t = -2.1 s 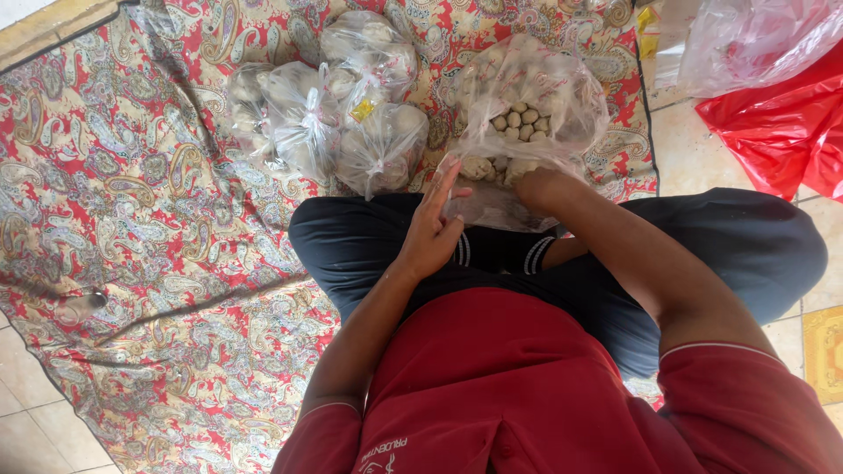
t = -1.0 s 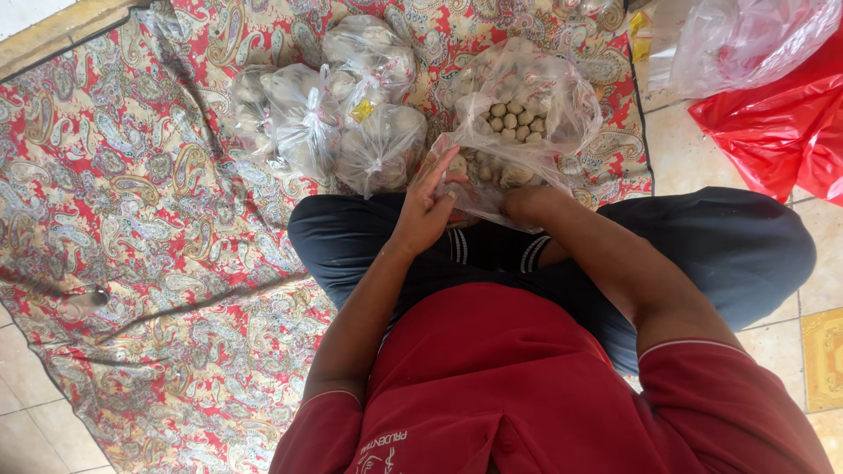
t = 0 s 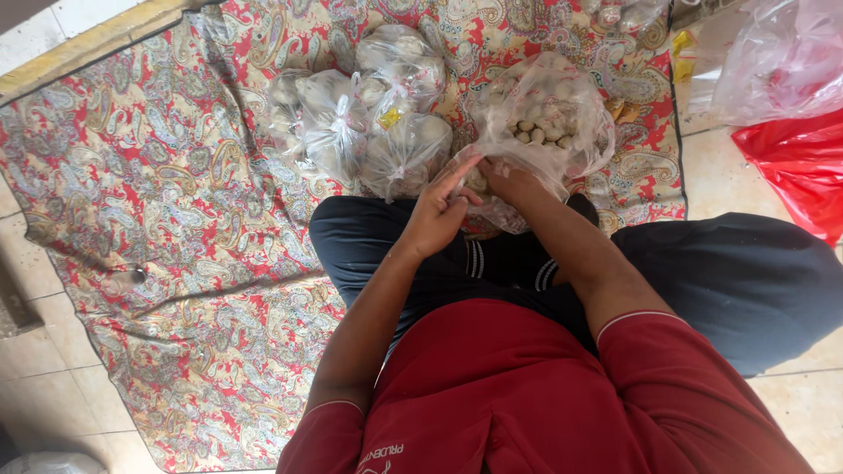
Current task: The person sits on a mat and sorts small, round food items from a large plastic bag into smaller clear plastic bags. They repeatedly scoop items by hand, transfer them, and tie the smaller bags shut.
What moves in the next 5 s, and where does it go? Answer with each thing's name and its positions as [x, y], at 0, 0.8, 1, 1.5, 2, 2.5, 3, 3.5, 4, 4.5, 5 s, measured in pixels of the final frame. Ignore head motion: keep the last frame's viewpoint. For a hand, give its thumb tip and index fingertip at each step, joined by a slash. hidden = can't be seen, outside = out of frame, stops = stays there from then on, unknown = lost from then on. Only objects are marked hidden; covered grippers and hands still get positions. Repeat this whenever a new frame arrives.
small clear plastic bag of food balls: [507, 187] [527, 200] [516, 202] [522, 216] [515, 208] [503, 214] [511, 216] [517, 225] [515, 226] [506, 234] [509, 221]
large translucent plastic bag of food balls: [543, 112] [543, 112] [543, 112] [543, 112] [543, 112] [543, 112] [543, 112] [550, 125] [556, 107] [566, 106] [545, 108]
left hand: [460, 204]/[477, 158] [471, 229]/[482, 176] [465, 226]/[472, 170] [450, 255]/[460, 197] [464, 246]/[475, 194] [465, 244]/[468, 193] [465, 187]/[470, 166] [482, 161]/[479, 160] [528, 165]/[485, 138] [534, 195]/[529, 194] [452, 176]/[472, 177]
right hand: [492, 179]/[487, 168] [579, 193]/[572, 180] [556, 213]/[535, 202] [609, 241]/[612, 245] [528, 244]/[526, 232] [494, 219]/[489, 214] [547, 268]/[543, 265] [552, 161]/[544, 153] [516, 163]/[517, 137] [510, 163]/[509, 143] [528, 136]/[518, 133]

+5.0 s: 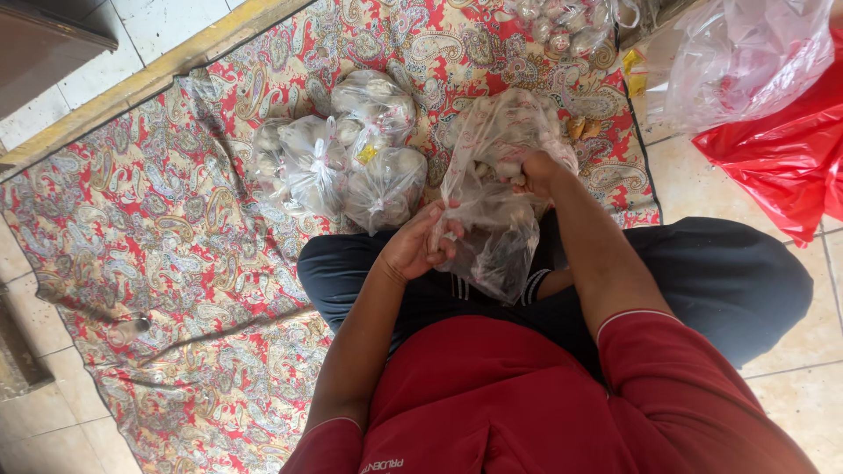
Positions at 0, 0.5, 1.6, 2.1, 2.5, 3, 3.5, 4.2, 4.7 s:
large translucent plastic bag of food balls: [507, 145] [488, 162] [492, 169] [494, 168] [493, 156] [519, 135] [518, 129] [504, 153] [510, 153]
handful of round beige food balls: [518, 174] [531, 184] [491, 236] [491, 228] hidden hidden hidden hidden hidden
left hand: [434, 208]/[454, 206] [429, 202]/[456, 195] [429, 195]/[461, 189] [438, 202]/[465, 196] [443, 205]/[467, 204] [452, 209]/[472, 208] [454, 205]/[472, 208] [454, 203]/[473, 206] [472, 217]/[489, 221]
right hand: [506, 159]/[497, 157] [549, 167]/[523, 164] [502, 211]/[471, 218] [501, 212]/[486, 210] [520, 180]/[515, 175] [473, 160]/[477, 140] [485, 189]/[481, 175] [531, 144]/[514, 146] [503, 187]/[510, 171]

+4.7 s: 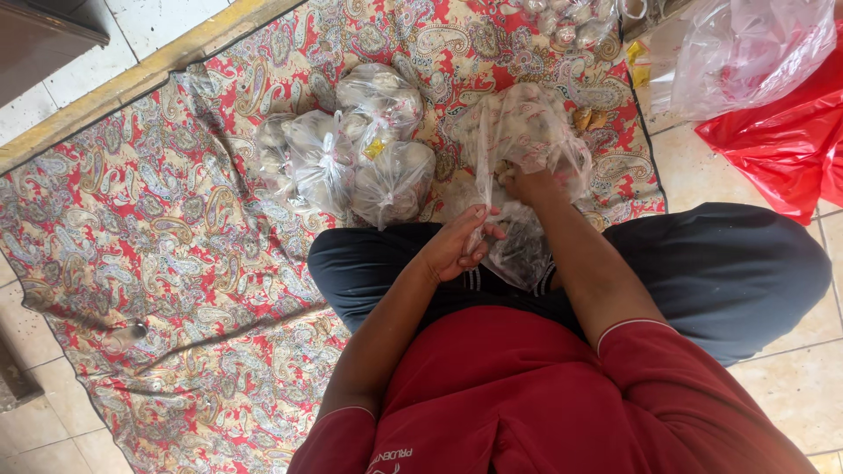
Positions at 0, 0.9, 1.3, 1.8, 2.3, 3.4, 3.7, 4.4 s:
small clear plastic bag of food balls: [511, 250] [508, 238] [504, 242] [500, 244] [500, 241] [501, 226] [502, 232] [498, 244]
large translucent plastic bag of food balls: [522, 138] [515, 141] [508, 147] [506, 152] [518, 138] [520, 129] [517, 134] [506, 143]
handful of round beige food balls: [507, 176] [506, 169] [521, 202] [488, 223] hidden hidden hidden hidden
handful of round beige food balls: hidden hidden hidden hidden hidden hidden [523, 167] [525, 198]
left hand: [481, 208]/[497, 213] [459, 196]/[475, 201] [434, 186]/[456, 189] [438, 181]/[468, 178] [462, 194]/[483, 196] [465, 195]/[481, 205] [461, 189]/[476, 197] [440, 182]/[466, 185]
right hand: [506, 181]/[513, 165] [496, 172]/[508, 158] [541, 184]/[501, 172] [492, 201]/[472, 204] [507, 179]/[491, 172] [504, 173]/[504, 154] [527, 145]/[515, 148] [529, 165]/[498, 165]

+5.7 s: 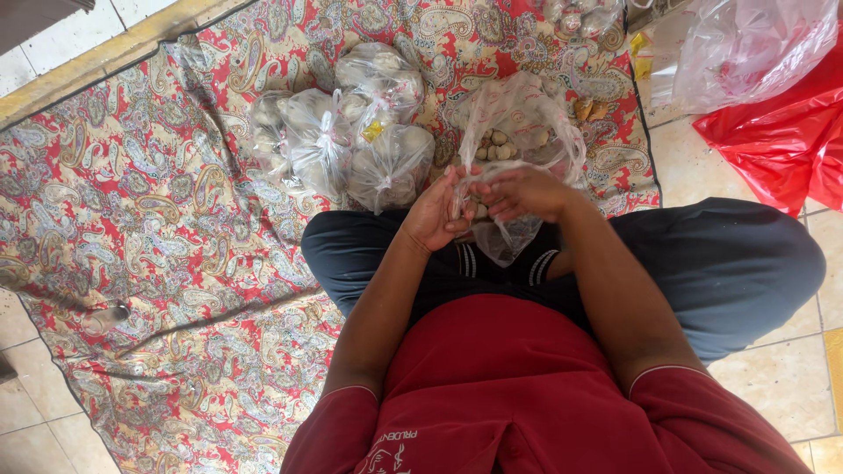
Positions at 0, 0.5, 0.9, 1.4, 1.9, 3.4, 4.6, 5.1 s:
small clear plastic bag of food balls: [503, 224] [502, 210] [505, 206] [505, 204] [501, 215] stops
large translucent plastic bag of food balls: [520, 126] [524, 113] [526, 102] [521, 107] [511, 120] [525, 110] [525, 118] [516, 124]
handful of round beige food balls: hidden hidden hidden [513, 145] [532, 155] hidden hidden hidden
left hand: [450, 168]/[476, 170] [472, 181]/[493, 184] [469, 171]/[490, 178] [456, 168]/[476, 173] [451, 163]/[474, 170] [465, 166]/[492, 168] [461, 176]/[485, 181] [464, 170]/[486, 177]
right hand: [495, 187]/[487, 188] [500, 132]/[504, 113] [490, 150]/[490, 133] [505, 146]/[499, 133] [535, 134]/[518, 122] [496, 147]/[492, 140] [513, 151]/[512, 146] [517, 138]/[514, 136]

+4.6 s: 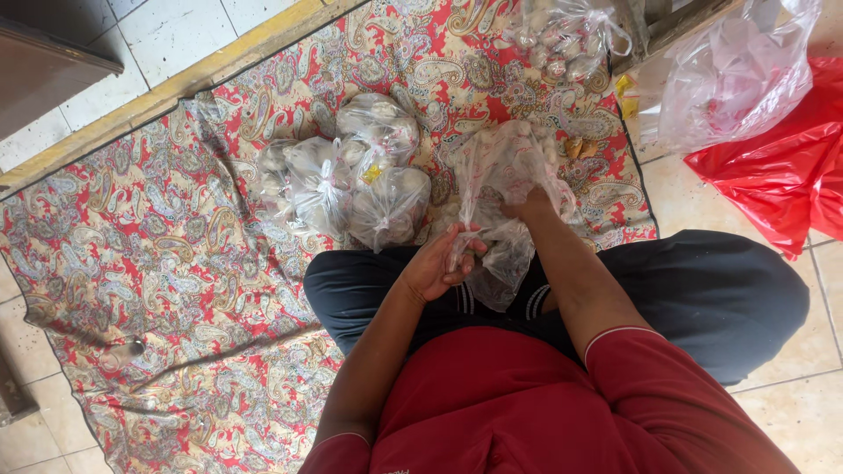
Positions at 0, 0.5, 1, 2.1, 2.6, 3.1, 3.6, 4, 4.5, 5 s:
large translucent plastic bag of food balls: [511, 169] [503, 175] [500, 177] [499, 177] [500, 180] [501, 172] [501, 173] [503, 176] [492, 183] [484, 179]
handful of round beige food balls: hidden [515, 191] [526, 193] [499, 227] [480, 242] hidden hidden hidden hidden hidden
left hand: [451, 223]/[475, 227] [454, 218]/[476, 223] [452, 216]/[474, 222] [423, 207]/[452, 205] [427, 206]/[460, 201] [446, 212]/[473, 212] [454, 218]/[479, 224] [451, 220]/[475, 227] [453, 213]/[474, 219] [450, 208]/[471, 212]
right hand: [509, 190]/[507, 186] [509, 181]/[506, 178] [541, 175]/[514, 176] [515, 184]/[480, 210] [475, 231]/[460, 231] [498, 184]/[497, 183] [505, 177]/[503, 169] [505, 186]/[500, 177] [501, 198]/[491, 190] [498, 197]/[488, 187]

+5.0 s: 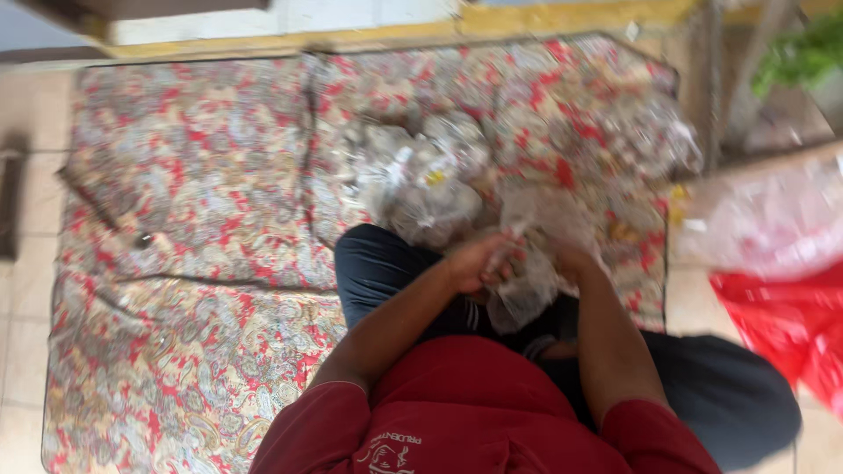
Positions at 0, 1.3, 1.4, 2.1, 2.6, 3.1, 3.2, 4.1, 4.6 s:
small clear plastic bag of food balls: [522, 284] [539, 296] [536, 298] [538, 288] [529, 295] [532, 291] [537, 288] [546, 282] [544, 281]
large translucent plastic bag of food balls: [547, 219] [580, 225] [577, 224] [577, 222] [572, 231] [575, 228] [577, 225] [595, 218] [598, 217]
handful of round beige food balls: hidden hidden hidden [556, 243] [527, 279] hidden hidden hidden hidden
left hand: [507, 230]/[521, 243] [521, 249]/[534, 262] [523, 251]/[535, 265] [504, 222]/[523, 235] [497, 216]/[524, 226] [501, 224]/[527, 234] [504, 226]/[530, 236] [522, 236]/[538, 253] [520, 233]/[534, 249]
right hand: [541, 245]/[534, 234] [564, 244]/[569, 223] [560, 230]/[572, 208] [552, 243]/[552, 236] [545, 250]/[515, 259] [547, 263]/[538, 262] [563, 254]/[561, 248] [568, 222]/[569, 206] [561, 224]/[563, 208]

